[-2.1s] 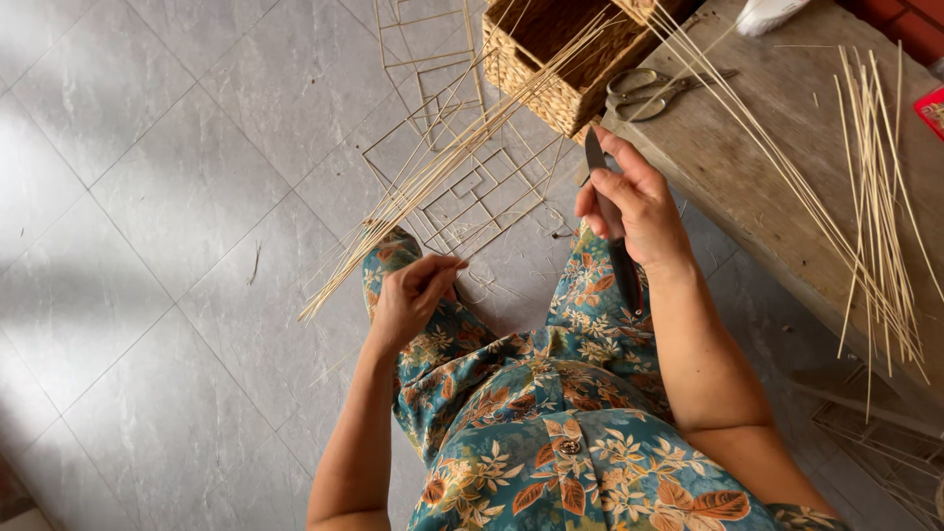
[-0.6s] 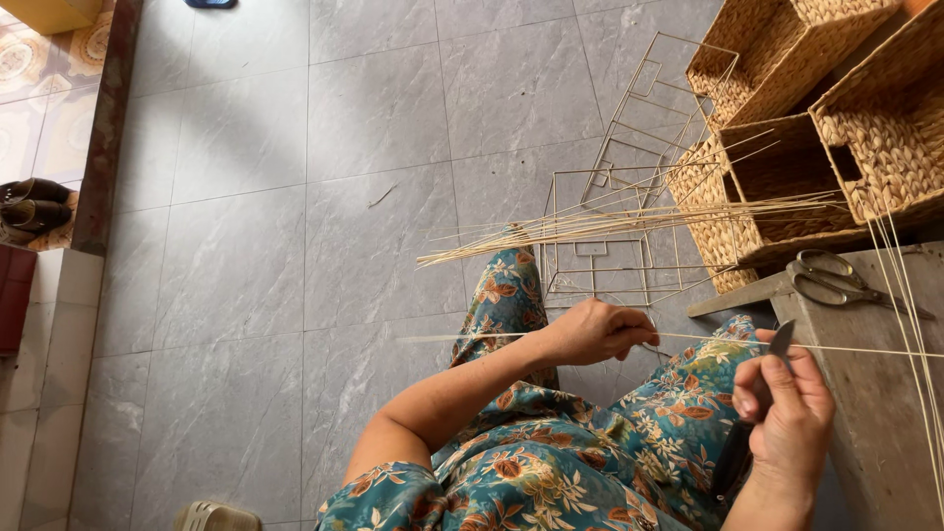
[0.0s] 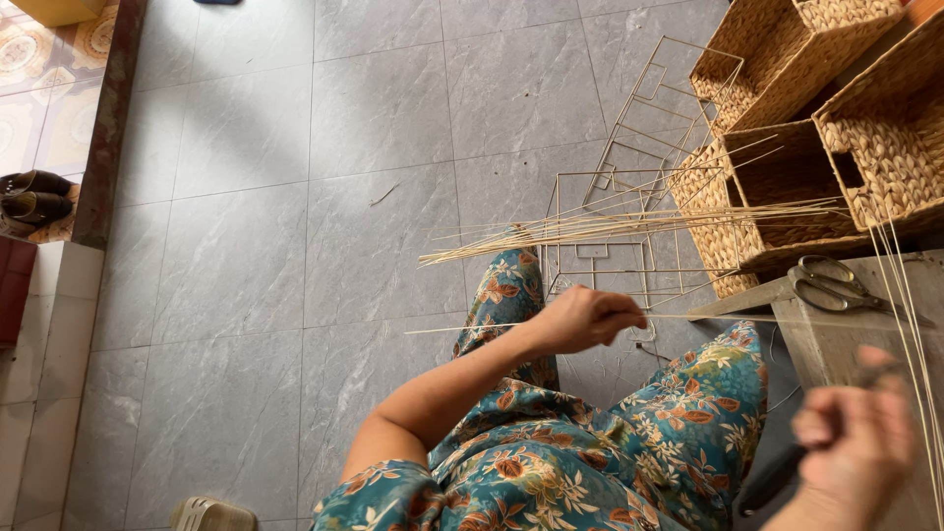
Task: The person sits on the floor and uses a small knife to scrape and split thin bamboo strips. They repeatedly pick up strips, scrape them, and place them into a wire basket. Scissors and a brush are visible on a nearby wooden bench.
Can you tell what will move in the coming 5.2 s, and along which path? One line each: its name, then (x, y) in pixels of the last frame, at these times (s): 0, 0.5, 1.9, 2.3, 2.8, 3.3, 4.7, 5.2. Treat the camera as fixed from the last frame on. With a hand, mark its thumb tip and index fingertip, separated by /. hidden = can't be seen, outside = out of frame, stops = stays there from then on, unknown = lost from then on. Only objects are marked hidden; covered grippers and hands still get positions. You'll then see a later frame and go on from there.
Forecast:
small knife with black and red handle: (819, 440) (764, 423) (814, 456) (696, 403) (804, 420) (824, 381) (698, 420) (695, 420)
thin bamboo strip: (686, 317) (716, 349) (739, 336) (772, 338) (750, 320) (735, 317) (738, 360) (739, 354)
left hand: (640, 322)/(645, 326) (650, 345)/(656, 349) (618, 322)/(625, 327) (660, 342)/(670, 342) (618, 319)/(629, 322) (618, 323)/(629, 324) (667, 361)/(676, 358) (649, 360)/(652, 361)
right hand: (847, 393)/(861, 366) (785, 371)/(782, 352) (859, 410)/(863, 379) (694, 350)/(680, 332) (817, 353)/(841, 312) (869, 327)/(898, 292) (702, 373)/(697, 352) (694, 369)/(685, 355)

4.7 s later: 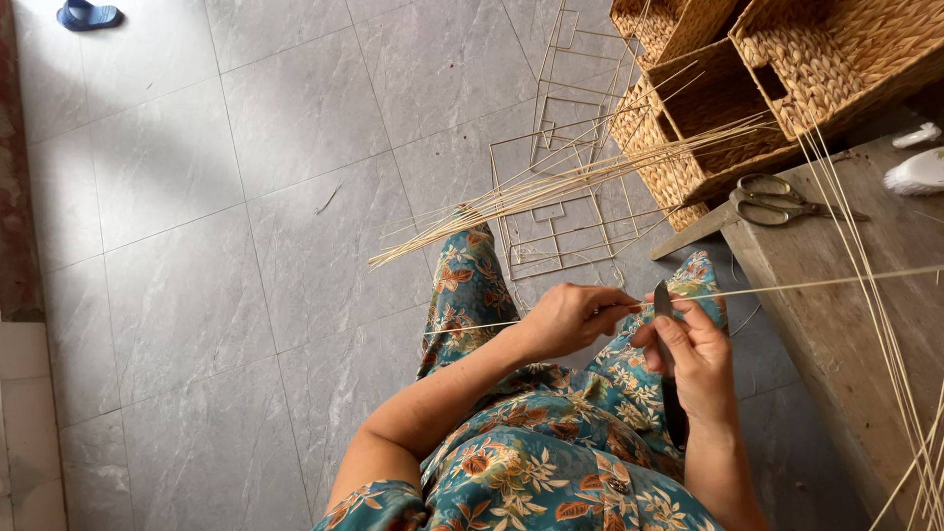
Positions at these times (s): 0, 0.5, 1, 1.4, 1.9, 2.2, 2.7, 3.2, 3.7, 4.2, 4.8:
small knife with black and red handle: (668, 363) (665, 363) (700, 363) (697, 358) (660, 357) (669, 357) (741, 332) (685, 328) (742, 327) (650, 328) (748, 338)
thin bamboo strip: (693, 296) (693, 289) (695, 282) (697, 289) (698, 286) (707, 284) (725, 271) (706, 262) (752, 261) (727, 260) (784, 278)
left hand: (626, 314)/(635, 308) (610, 316)/(615, 316) (607, 309)/(612, 310) (612, 311)/(619, 311) (624, 307)/(631, 305) (615, 305)/(621, 308) (585, 303)/(596, 303) (623, 286)/(633, 283) (594, 291)/(604, 293) (622, 289)/(628, 287) (580, 298)/(589, 299)
right hand: (663, 317)/(655, 297) (655, 314)/(644, 302) (701, 313)/(699, 284) (701, 306)/(694, 293) (655, 312)/(646, 292) (665, 308)/(658, 293) (755, 286)/(747, 271) (672, 285)/(664, 266) (749, 275)/(743, 264) (636, 300)/(633, 276) (762, 285)/(758, 270)

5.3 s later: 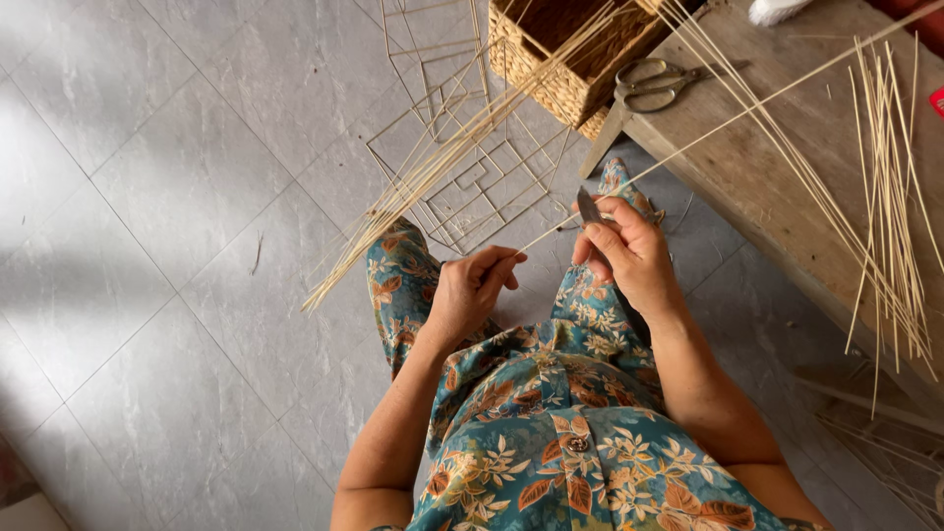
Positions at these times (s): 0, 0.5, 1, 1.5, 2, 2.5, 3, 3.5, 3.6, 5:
small knife with black and red handle: (608, 258) (608, 259) (572, 265) (561, 270) (646, 230) (609, 242) (610, 243) (613, 241) (632, 236) (663, 224)
thin bamboo strip: (679, 152) (625, 172) (607, 166) (606, 165) (655, 157) (607, 149) (624, 165) (636, 157) (645, 157) (528, 227)
left hand: (514, 259)/(524, 255) (516, 264)/(524, 260) (523, 241)/(531, 229) (515, 250)/(522, 239) (464, 278)/(473, 272) (463, 270)/(445, 227) (419, 226)/(405, 193) (486, 264)/(498, 255) (466, 266)/(478, 259) (500, 242)/(508, 234)
right hand: (587, 227)/(573, 211) (586, 217)/(574, 212) (549, 242)/(538, 214) (536, 244)/(527, 233) (631, 180)/(623, 173) (589, 197)/(579, 192) (598, 200)/(586, 193) (598, 196)/(585, 186) (620, 185)/(608, 176) (653, 171)/(642, 154)

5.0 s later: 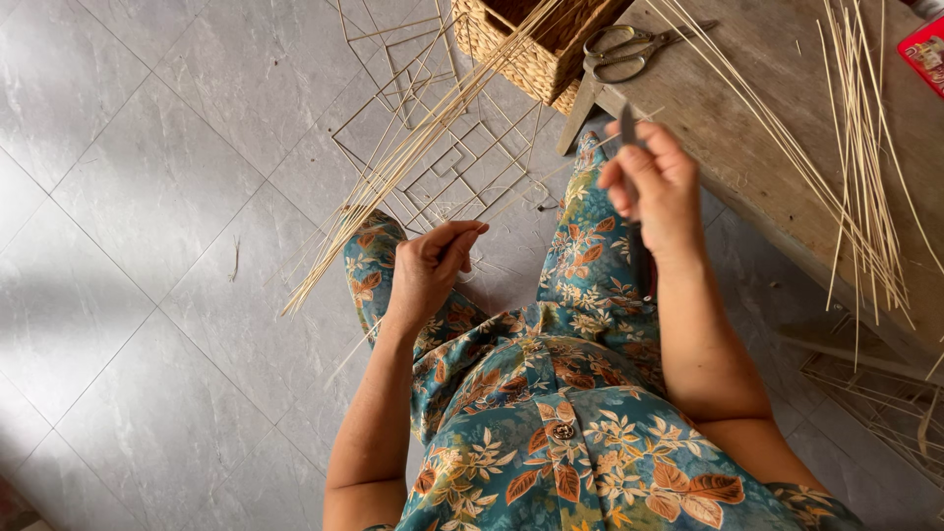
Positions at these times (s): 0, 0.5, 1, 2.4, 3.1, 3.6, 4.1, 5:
small knife with black and red handle: (637, 199) (644, 198) (636, 174) (636, 221) (844, 252) (837, 257) (811, 249) (619, 269)
thin bamboo strip: (501, 214) (480, 220) (471, 222) (482, 216) (670, 190) (795, 140) hidden hidden
left hand: (474, 232)/(482, 223) (467, 235)/(474, 222) (461, 236)/(466, 223) (479, 227)/(484, 221) (427, 224)/(430, 216) (387, 205)/(392, 198) (377, 206)/(380, 201) (377, 152)/(374, 152)
right hand: (623, 145)/(611, 129) (621, 161)/(647, 81) (614, 138)/(607, 92) (615, 169)/(601, 164) (907, 191)/(886, 196) (919, 223)/(905, 217) (876, 214)/(856, 202) (619, 225)/(598, 230)

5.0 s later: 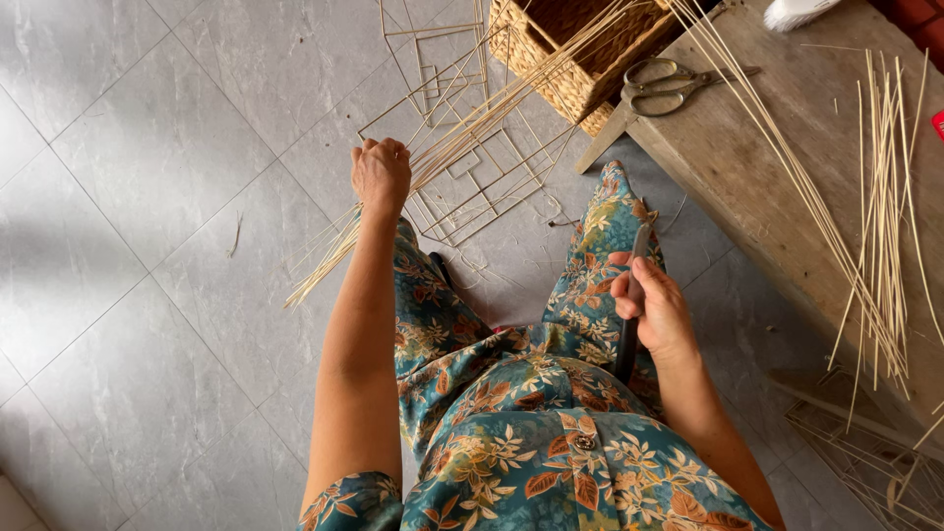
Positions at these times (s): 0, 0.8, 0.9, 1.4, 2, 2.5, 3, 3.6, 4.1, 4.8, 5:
small knife with black and red handle: (633, 302) (618, 309) (618, 305) (622, 300) (627, 255) (623, 269) (631, 254) (629, 272) (663, 242) (631, 263) (635, 273)
thin bamboo strip: hidden (424, 142) (421, 152) (458, 239) (542, 237) (549, 230) (550, 235) (554, 238) (553, 240) (570, 252) (570, 250)
left hand: (404, 151)/(400, 149) (393, 152)/(396, 148) (401, 177)/(404, 172) (439, 258)/(450, 253) (480, 287)/(488, 277) (533, 248)/(548, 239) (537, 255)/(551, 248) (536, 256)/(552, 253) (532, 260)/(550, 258) (541, 270)/(564, 280) (540, 272)/(563, 281)
right hand: (639, 259)/(617, 261) (612, 269)/(597, 268) (610, 271)/(595, 267) (603, 267)/(584, 225) (610, 208)/(599, 177) (600, 236)/(626, 166) (602, 230)/(612, 195) (605, 244)/(633, 180) (671, 210)/(689, 172) (635, 244)/(622, 166) (653, 236)/(621, 169)

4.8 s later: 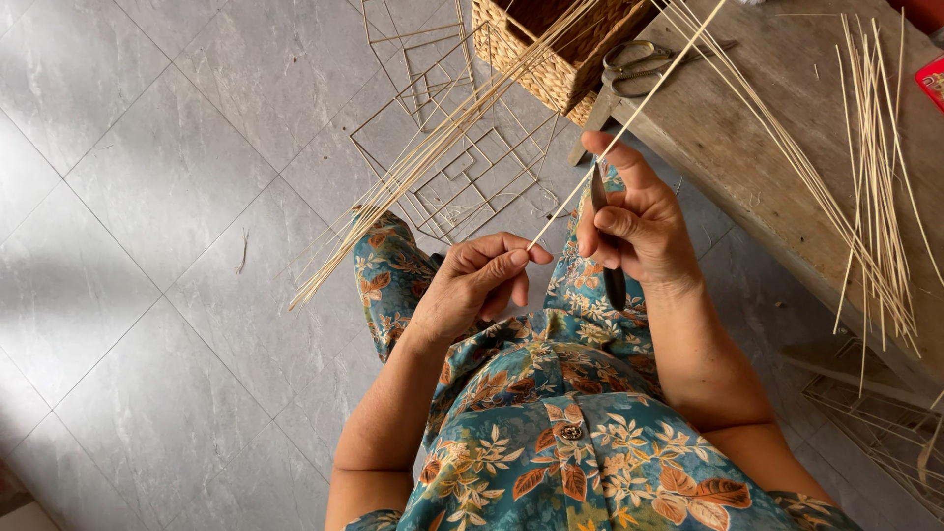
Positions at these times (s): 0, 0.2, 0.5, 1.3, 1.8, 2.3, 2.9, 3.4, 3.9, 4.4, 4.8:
small knife with black and red handle: (606, 233) (612, 243) (616, 250) (618, 235) (573, 249) (670, 206) (607, 233) (653, 201) (594, 236) (659, 199) (641, 207)
thin bamboo strip: (546, 229) (547, 227) (549, 230) (530, 232) (509, 239) (499, 262) (509, 242) (528, 212) (517, 224) (534, 216) (522, 220)
left hand: (519, 249)/(544, 257) (519, 251)/(543, 259) (522, 252)/(546, 260) (515, 250)/(528, 249) (507, 246)/(520, 242) (486, 273)/(497, 276) (502, 251)/(517, 248) (487, 238)/(492, 231) (508, 230)/(520, 230) (492, 246)/(496, 247) (500, 236)/(510, 221)
right hand: (607, 213)/(590, 139) (624, 204)/(589, 142) (629, 199)/(576, 165) (608, 198)/(601, 149) (546, 217)/(533, 212) (668, 152)/(656, 148) (582, 194)/(571, 161) (653, 146)/(646, 124) (572, 195)/(555, 173) (655, 143)/(645, 127) (631, 162)/(618, 145)

